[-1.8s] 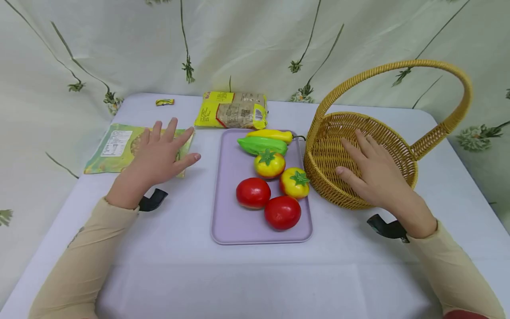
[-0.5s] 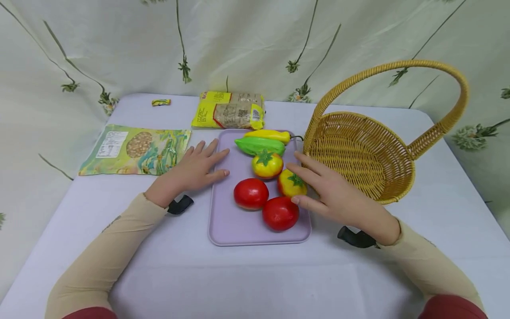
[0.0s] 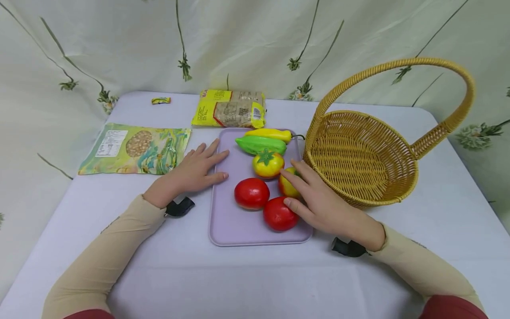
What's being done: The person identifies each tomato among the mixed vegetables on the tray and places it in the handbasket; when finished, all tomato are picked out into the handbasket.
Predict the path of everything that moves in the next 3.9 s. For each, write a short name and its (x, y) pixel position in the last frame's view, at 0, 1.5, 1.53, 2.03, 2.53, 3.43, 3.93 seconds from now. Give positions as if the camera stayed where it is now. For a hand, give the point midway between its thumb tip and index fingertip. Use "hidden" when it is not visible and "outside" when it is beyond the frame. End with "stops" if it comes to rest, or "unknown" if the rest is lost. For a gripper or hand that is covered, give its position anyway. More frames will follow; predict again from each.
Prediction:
yellow-red tomato with green top: (291, 183) (288, 185) (288, 185) (288, 185) (290, 184) (300, 181) (318, 166)
right hand: (272, 187) (271, 182) (271, 182) (270, 183) (272, 182) (283, 177) (302, 161)

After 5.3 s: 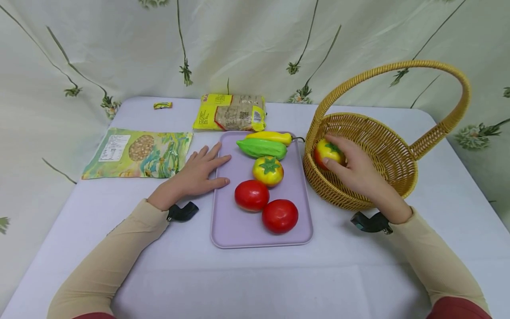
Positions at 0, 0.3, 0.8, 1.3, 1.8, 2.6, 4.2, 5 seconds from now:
right hand: (314, 148) (313, 150) (311, 156) (312, 159) (312, 159) (314, 157) (323, 150) (301, 175)

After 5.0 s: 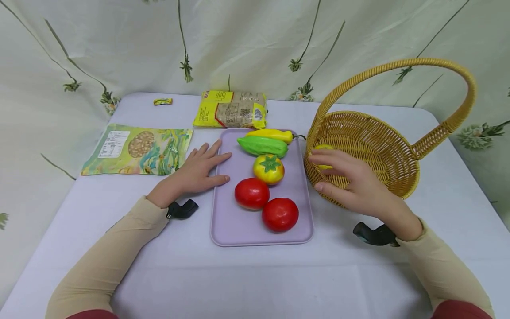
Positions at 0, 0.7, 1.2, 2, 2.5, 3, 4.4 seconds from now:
red tomato: (280, 214) (280, 214) (280, 214) (280, 215) (280, 213) (280, 212) (285, 203)
right hand: (302, 174) (276, 198) (270, 212) (267, 219) (267, 219) (268, 218) (271, 206)

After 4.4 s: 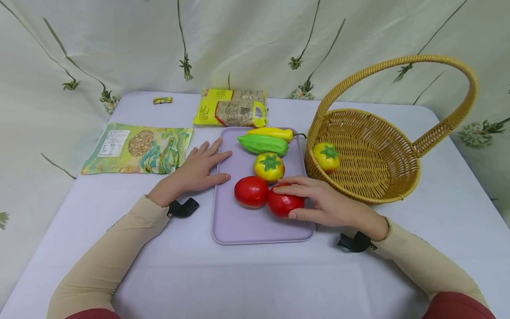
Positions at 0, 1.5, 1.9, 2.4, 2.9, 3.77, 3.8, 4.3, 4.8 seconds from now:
red tomato: (285, 201) (349, 154) (356, 152) (360, 151) (355, 158) stops
right hand: (272, 204) (334, 157) (342, 153) (345, 149) (339, 157) stops

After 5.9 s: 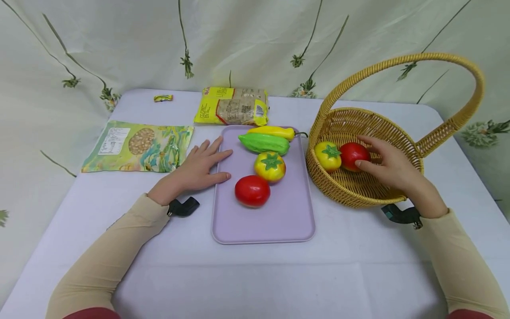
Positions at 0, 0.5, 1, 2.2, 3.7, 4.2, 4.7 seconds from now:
right hand: (345, 150) (348, 148) (326, 153) (260, 169) stops

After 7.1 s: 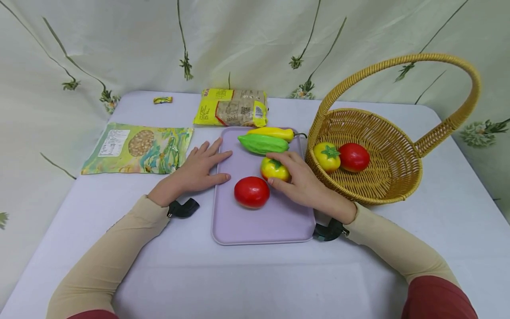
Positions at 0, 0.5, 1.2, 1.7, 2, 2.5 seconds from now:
yellow-red tomato with green top: (276, 170) (275, 170) (277, 169) (287, 169) (307, 166) (349, 154)
right hand: (258, 168) (257, 168) (258, 169) (267, 168) (287, 166) (331, 150)

